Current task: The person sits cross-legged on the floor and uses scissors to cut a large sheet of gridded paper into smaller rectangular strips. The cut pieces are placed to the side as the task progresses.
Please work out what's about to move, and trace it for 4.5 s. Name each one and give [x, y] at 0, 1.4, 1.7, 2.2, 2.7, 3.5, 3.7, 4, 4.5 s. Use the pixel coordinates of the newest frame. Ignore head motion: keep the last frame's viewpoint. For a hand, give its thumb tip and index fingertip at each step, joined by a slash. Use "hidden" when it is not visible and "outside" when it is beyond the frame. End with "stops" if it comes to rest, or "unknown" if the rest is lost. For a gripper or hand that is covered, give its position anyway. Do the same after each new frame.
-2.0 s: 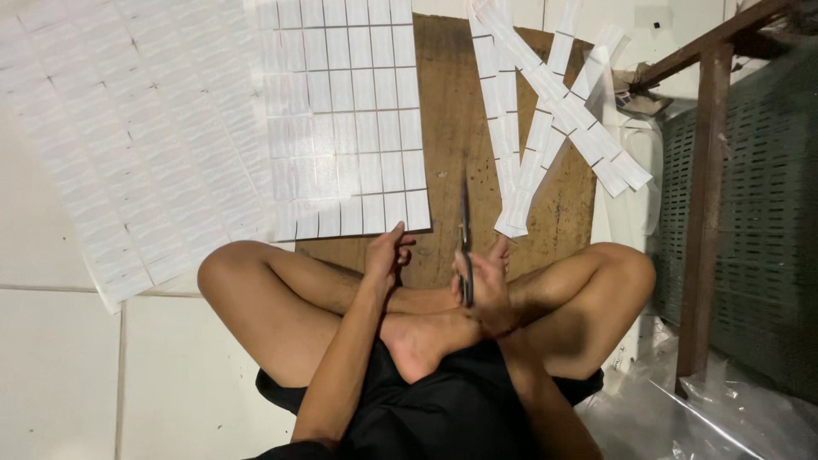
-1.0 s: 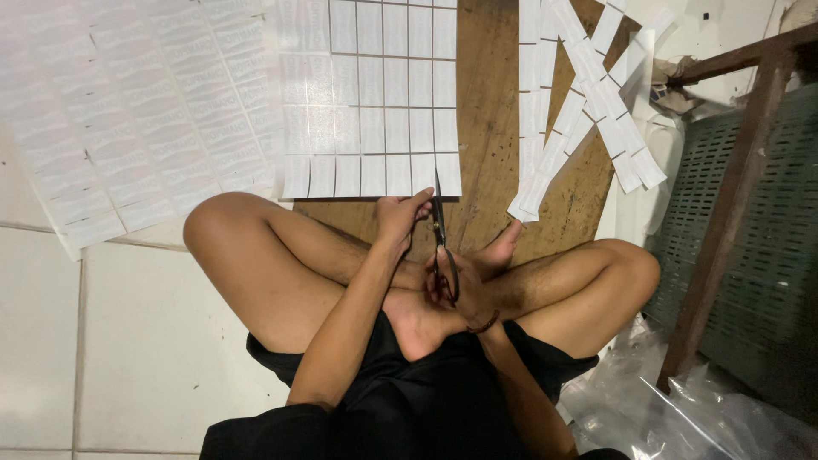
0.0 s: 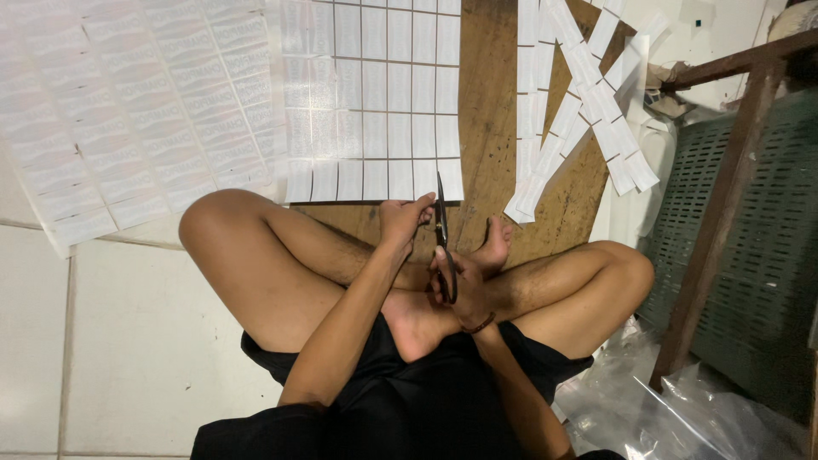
black scissors: [442, 233] [439, 209] [439, 199] [438, 182] [438, 163] [443, 130] [443, 122] [445, 107] [444, 80]
right hand: [437, 248]/[432, 269] [434, 219]/[430, 242] [433, 210]/[429, 232] [432, 192]/[429, 216] [434, 174]/[432, 203] [436, 141]/[434, 173] [437, 134]/[435, 165] [438, 119]/[436, 151] [438, 91]/[437, 125]

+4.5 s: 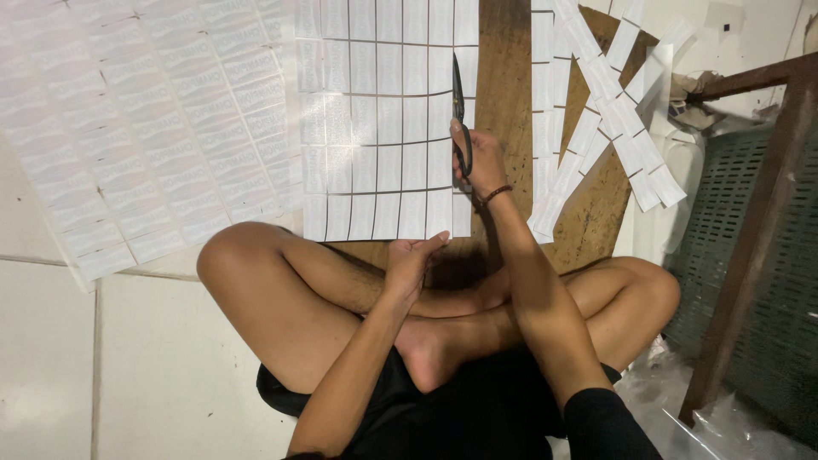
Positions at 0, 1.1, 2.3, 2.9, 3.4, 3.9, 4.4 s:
black scissors: [459, 110] [457, 50] outside outside outside outside [461, 18]
white gridded paper sheet: [386, 120] [384, 110] [374, 91] [371, 90] [370, 83] stops
left hand: [449, 237]/[443, 244] [444, 237]/[437, 250] [440, 231]/[415, 255] [435, 231]/[426, 248] [434, 232]/[417, 249] [433, 229]/[408, 256] [422, 224]/[403, 253]
right hand: [452, 122]/[452, 155] [449, 59]/[449, 95] outside/[450, 40] outside/[445, 27] outside/[450, 14] outside/[441, 20] [455, 34]/[445, 67]

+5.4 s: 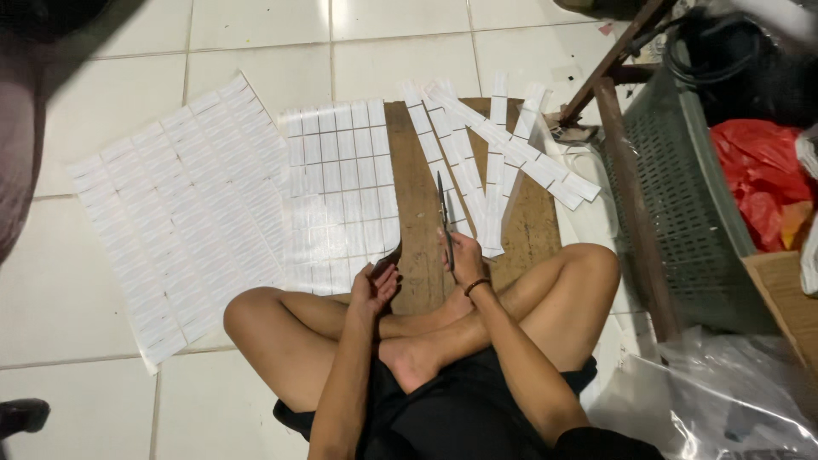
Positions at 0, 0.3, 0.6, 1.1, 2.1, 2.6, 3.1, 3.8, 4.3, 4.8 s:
black scissors: [445, 220] [471, 237] [470, 247] [434, 263] [416, 259] [416, 260] [415, 261] [411, 255] [406, 246] [402, 235]
white gridded paper sheet: [340, 194] [352, 189] [352, 188] [355, 179] [350, 186] stops
white paper strip: [432, 156] [437, 172] stops
left hand: [375, 264]/[386, 269] [390, 248]/[369, 247] [374, 239]/[373, 253] [389, 245]/[389, 256] [399, 236]/[392, 249] stops
right hand: [439, 234]/[438, 245] [463, 247]/[455, 261] [463, 254]/[454, 269] [431, 263]/[425, 289] [413, 267]/[412, 291] [415, 270]/[413, 291] [412, 272]/[412, 289] [407, 265]/[408, 285] [403, 252]/[406, 274] [401, 242]/[402, 261]

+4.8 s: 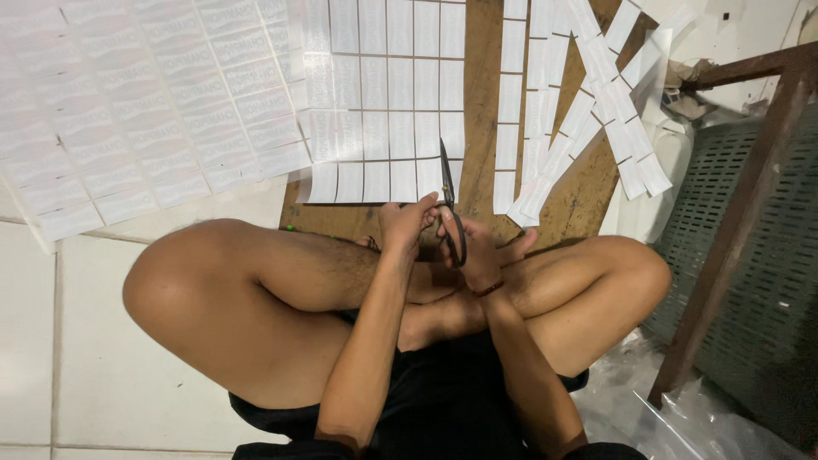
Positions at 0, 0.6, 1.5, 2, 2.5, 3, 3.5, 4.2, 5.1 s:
black scissors: [449, 198] [448, 175] [447, 144] [446, 123] [449, 98] [452, 70] [455, 45] [458, 24] outside
white gridded paper sheet: [381, 98] [382, 97] [382, 99] [383, 97] [385, 90] [386, 80] stops
left hand: [437, 194]/[420, 203] [438, 197]/[421, 203] [435, 198]/[426, 205] [438, 200]/[431, 208] [437, 204]/[426, 213] [437, 208]/[421, 214] [443, 210]/[424, 215] [439, 226]/[433, 236] [441, 235]/[434, 247]
right hand: [445, 209]/[440, 234] [443, 183]/[438, 211] [440, 156]/[439, 190] [440, 134]/[439, 170] [442, 106]/[442, 145] [444, 79]/[441, 117] [445, 54]/[445, 93] [450, 34]/[447, 76] [454, 5]/[453, 48]

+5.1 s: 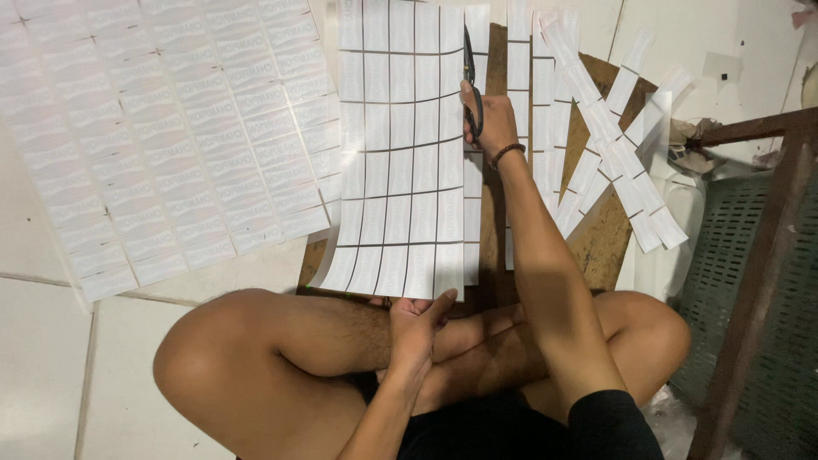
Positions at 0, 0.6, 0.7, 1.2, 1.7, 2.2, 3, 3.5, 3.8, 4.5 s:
black scissors: [470, 77] [472, 65] [473, 64] [506, 73] [476, 212] [495, 233] [576, 260] [670, 352] [593, 313] [483, 291]
white gridded paper sheet: [403, 148] [403, 153] [403, 154] [397, 167] [400, 171] [404, 178] [399, 170] [431, 174] [425, 174] [425, 122]
white paper strip: hidden hidden hidden [481, 165] [481, 165] [481, 165] [527, 157] [521, 150] stops
left hand: [454, 293]/[448, 304] [459, 299]/[441, 329] [459, 300]/[442, 329] [446, 286]/[437, 294] [433, 273]/[423, 273] [422, 268]/[417, 273] [411, 236]/[411, 238] [503, 251]/[495, 248] [485, 278]/[475, 274] [447, 213]/[427, 220]
right hand: [462, 85]/[462, 121] [462, 67]/[474, 110] [462, 65]/[474, 107] [489, 85]/[484, 116] [463, 224]/[462, 243] [478, 247]/[484, 252] [543, 266]/[539, 268] [627, 360]/[613, 355] [564, 329]/[555, 337] [481, 309]/[466, 320]

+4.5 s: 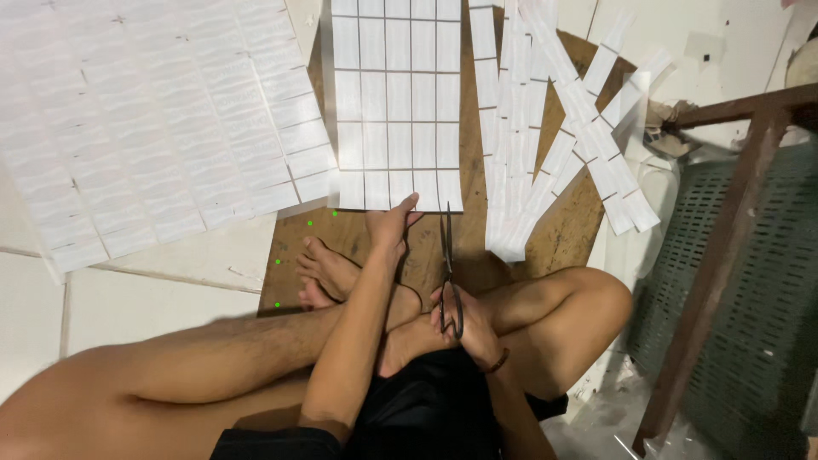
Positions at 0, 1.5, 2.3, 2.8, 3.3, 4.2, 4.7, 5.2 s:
black scissors: [449, 272] [438, 249] [437, 246] [437, 234] [435, 219] [437, 190] [437, 174] [437, 159]
white gridded paper sheet: [395, 100] [397, 125] [395, 127] [396, 126] [396, 128] [395, 127] [396, 128] [392, 133]
left hand: [416, 193]/[398, 200] [431, 207]/[418, 214] [432, 211]/[414, 219] [433, 217]/[421, 225] [430, 222]/[417, 225] [431, 220]/[417, 224] [427, 226]/[414, 227] [423, 240]/[410, 246]
right hand: [445, 289]/[432, 299] [436, 267]/[425, 282] [434, 263]/[427, 281] [433, 248]/[426, 267] [429, 234]/[423, 255] [431, 204]/[425, 230] [432, 189]/[428, 216] [430, 173]/[425, 200]

